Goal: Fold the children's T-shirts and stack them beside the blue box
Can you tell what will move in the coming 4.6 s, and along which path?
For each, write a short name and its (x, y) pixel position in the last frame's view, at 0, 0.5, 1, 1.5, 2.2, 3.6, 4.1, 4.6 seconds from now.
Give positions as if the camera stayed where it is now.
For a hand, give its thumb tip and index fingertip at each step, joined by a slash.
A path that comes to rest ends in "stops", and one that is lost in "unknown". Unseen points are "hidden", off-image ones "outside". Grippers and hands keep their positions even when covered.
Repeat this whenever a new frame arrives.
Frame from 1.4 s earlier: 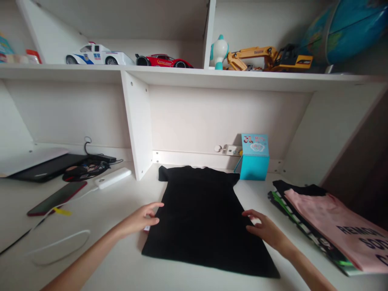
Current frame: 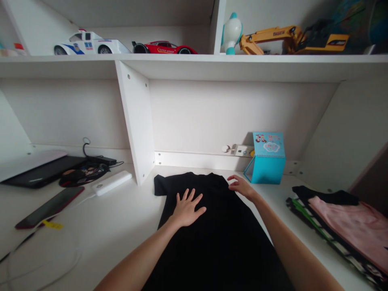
black T-shirt with white print: (209, 230) (211, 236) (209, 236) (207, 237) (206, 239) (216, 234) (221, 235) (220, 232)
right hand: (230, 187)/(229, 181) (231, 192)/(229, 185) (224, 212)/(224, 200) (210, 230)/(211, 212) (211, 235)/(210, 213) unknown

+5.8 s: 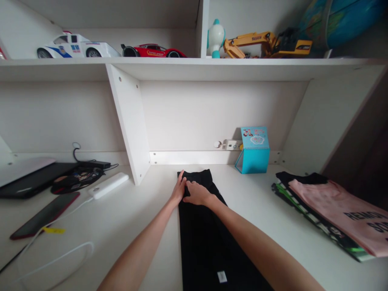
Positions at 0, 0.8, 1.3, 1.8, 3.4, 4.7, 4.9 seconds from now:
black T-shirt with white print: (209, 231) (209, 230) (203, 212) (205, 212) (222, 251) (222, 170) (224, 214)
left hand: (185, 177)/(184, 171) (190, 187)/(188, 177) (189, 186)/(188, 177) (187, 186)/(183, 175) (193, 262)/(201, 254) (190, 164)/(193, 160) (184, 182)/(192, 178)
right hand: (185, 197)/(187, 184) (228, 206)/(226, 210) (207, 172)/(208, 171) (206, 170)/(207, 167) (270, 258)/(256, 250) (246, 182)/(244, 173) (247, 237)/(232, 225)

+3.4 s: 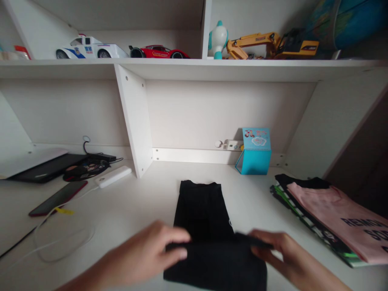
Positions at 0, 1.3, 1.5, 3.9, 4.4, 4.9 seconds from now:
black T-shirt with white print: (207, 238) (213, 166) (212, 206) hidden (295, 187) (112, 189)
stack of colorful T-shirts: (330, 217) (330, 217) (330, 217) hidden (307, 205) (121, 190)
green and gray striped T-shirt: hidden hidden hidden hidden (315, 224) (157, 185)
bright green T-shirt: (281, 194) (281, 194) (281, 194) hidden (295, 221) (131, 175)
left hand: (180, 245)/(189, 240) (187, 160)/(190, 156) (181, 177)/(189, 174) (257, 216)/(253, 204) (176, 215)/(179, 208) (94, 188)/(94, 180)
right hand: (253, 250)/(242, 243) (234, 178)/(234, 170) (229, 227)/(218, 216) unknown

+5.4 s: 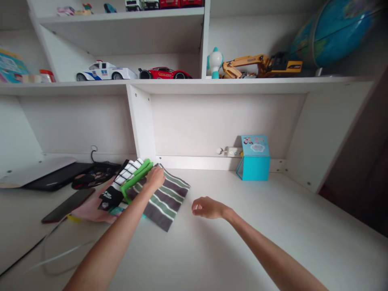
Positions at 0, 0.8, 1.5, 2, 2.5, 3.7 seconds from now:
green and gray striped T-shirt: (162, 196) (235, 177) (226, 230) (226, 230) (226, 230) (222, 231)
dark gray T-shirt with orange lettering: hidden (162, 184) (159, 195) hidden hidden (130, 198)
bright green T-shirt: (135, 178) (135, 178) (135, 178) hidden hidden (137, 167)
left hand: (164, 176)/(164, 171) (231, 146)/(233, 146) (156, 169)/(155, 172) unknown

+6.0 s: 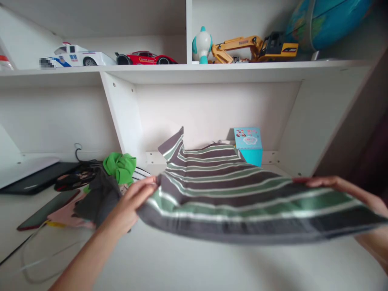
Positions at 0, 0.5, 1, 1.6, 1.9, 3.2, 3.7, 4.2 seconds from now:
green and gray striped T-shirt: (221, 190) (224, 222) (224, 215) (216, 213) (218, 217) (235, 220) stops
left hand: (154, 184)/(159, 182) (211, 204)/(213, 196) (213, 209)/(210, 198) (179, 185)/(173, 179) (177, 185)/(169, 179) (200, 162)/(200, 164) (211, 190)/(207, 181) (211, 190)/(212, 184)
right hand: (320, 195)/(309, 189) (259, 197)/(254, 194) (237, 190)/(238, 187) (224, 185)/(227, 178) (198, 209)/(198, 195) unknown

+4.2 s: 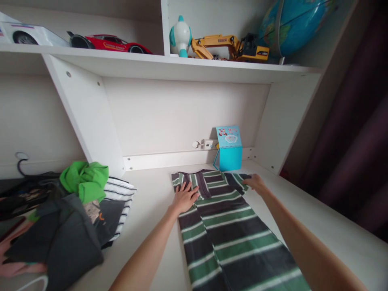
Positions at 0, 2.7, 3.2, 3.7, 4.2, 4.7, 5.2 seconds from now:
green and gray striped T-shirt: (224, 225) (207, 229) (207, 232) (217, 256) (201, 219) (198, 187) (201, 226)
left hand: (199, 194)/(199, 187) (201, 187)/(194, 178) outside (182, 261)/(187, 250) (176, 194)/(175, 195) (176, 170)/(176, 164) (201, 257)/(205, 228)

